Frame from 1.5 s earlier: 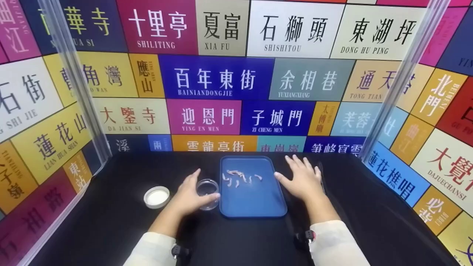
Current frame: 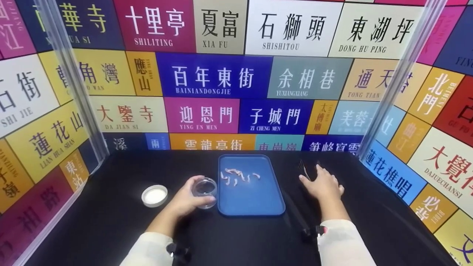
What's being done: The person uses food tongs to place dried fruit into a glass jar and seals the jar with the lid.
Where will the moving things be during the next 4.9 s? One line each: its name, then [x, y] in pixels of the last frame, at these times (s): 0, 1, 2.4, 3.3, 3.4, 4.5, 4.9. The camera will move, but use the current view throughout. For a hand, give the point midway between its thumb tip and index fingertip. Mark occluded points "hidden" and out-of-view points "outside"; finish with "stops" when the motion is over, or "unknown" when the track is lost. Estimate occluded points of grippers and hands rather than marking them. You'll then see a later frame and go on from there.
metal food tongs with black tips: [312, 173] [313, 174] [292, 166] [270, 175] [270, 175] [267, 175] [265, 172]
right hand: [313, 167] [317, 176] [299, 165] [280, 174] [280, 175] [279, 175] [276, 173]

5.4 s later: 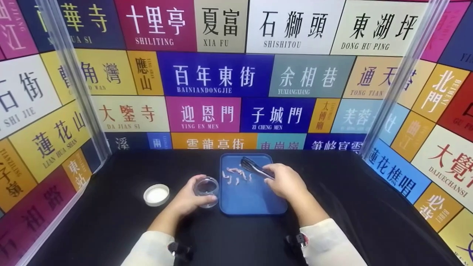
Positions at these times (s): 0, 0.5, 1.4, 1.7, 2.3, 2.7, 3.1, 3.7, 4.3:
metal food tongs with black tips: [258, 169] [249, 169] [230, 178] [227, 180] [227, 180] [226, 178] [238, 172] [254, 167] [263, 168]
small pink dried fruit strip: [243, 165] [233, 164] [210, 174] hidden hidden hidden hidden hidden hidden
right hand: [269, 171] [260, 170] [241, 179] [238, 181] [238, 181] [239, 178] [249, 172] [266, 168] [274, 170]

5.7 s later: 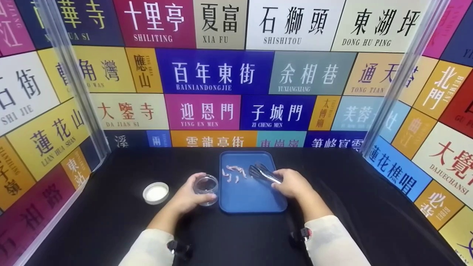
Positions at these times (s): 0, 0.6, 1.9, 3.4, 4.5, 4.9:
metal food tongs with black tips: [266, 174] [267, 173] [266, 170] [236, 172] [227, 176] [234, 169]
small pink dried fruit strip: hidden [253, 172] [252, 168] [216, 168] hidden hidden
right hand: [278, 175] [279, 174] [277, 171] [246, 172] [238, 175] [246, 170]

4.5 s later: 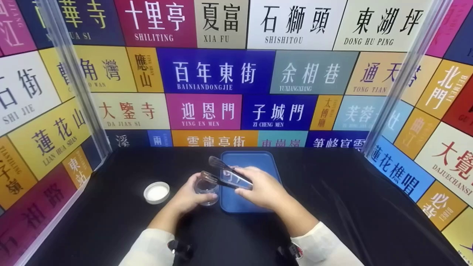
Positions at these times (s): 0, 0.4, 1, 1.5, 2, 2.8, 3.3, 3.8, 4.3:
metal food tongs with black tips: [228, 176] [235, 169] [249, 167] [256, 171] [258, 174] [262, 174] [262, 171] [262, 166] [257, 166]
small pink dried fruit strip: hidden hidden hidden hidden hidden [248, 171] [247, 167] [245, 162] [240, 160]
right hand: [239, 175] [247, 170] [260, 168] [268, 171] [271, 175] [275, 175] [274, 173] [274, 169] [269, 168]

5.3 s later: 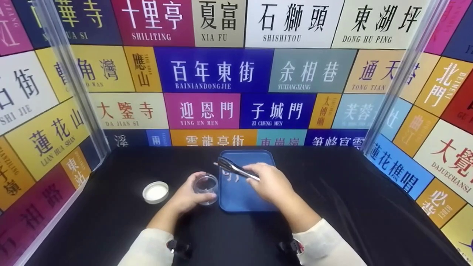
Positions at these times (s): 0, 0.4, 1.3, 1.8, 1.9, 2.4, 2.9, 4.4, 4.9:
metal food tongs with black tips: [237, 168] [229, 173] [231, 170] [240, 167] [242, 167] [247, 174] [250, 176] [254, 173] [253, 168]
small pink dried fruit strip: [216, 164] [206, 169] hidden hidden hidden hidden hidden hidden hidden
small pink dried fruit strip: [236, 178] [236, 178] [236, 178] [236, 178] [236, 178] hidden hidden [239, 174] [239, 168]
right hand: [249, 170] [241, 174] [243, 171] [252, 168] [253, 169] [260, 175] [263, 177] [266, 175] [265, 170]

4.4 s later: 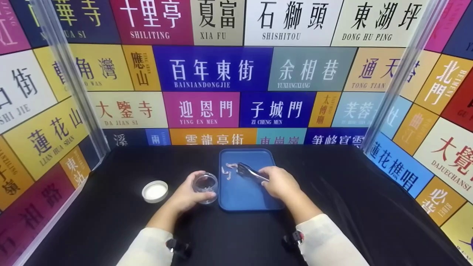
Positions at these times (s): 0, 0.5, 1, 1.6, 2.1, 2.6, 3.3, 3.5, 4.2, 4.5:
metal food tongs with black tips: [253, 172] [253, 167] [248, 165] [234, 169] [227, 173] [225, 173] [234, 167] [241, 164] [252, 164] [253, 166]
small pink dried fruit strip: [239, 173] [239, 167] [232, 164] [213, 166] [205, 170] hidden hidden hidden hidden hidden
right hand: [265, 174] [265, 169] [260, 167] [246, 171] [239, 174] [236, 176] [245, 169] [253, 166] [266, 166] [268, 168]

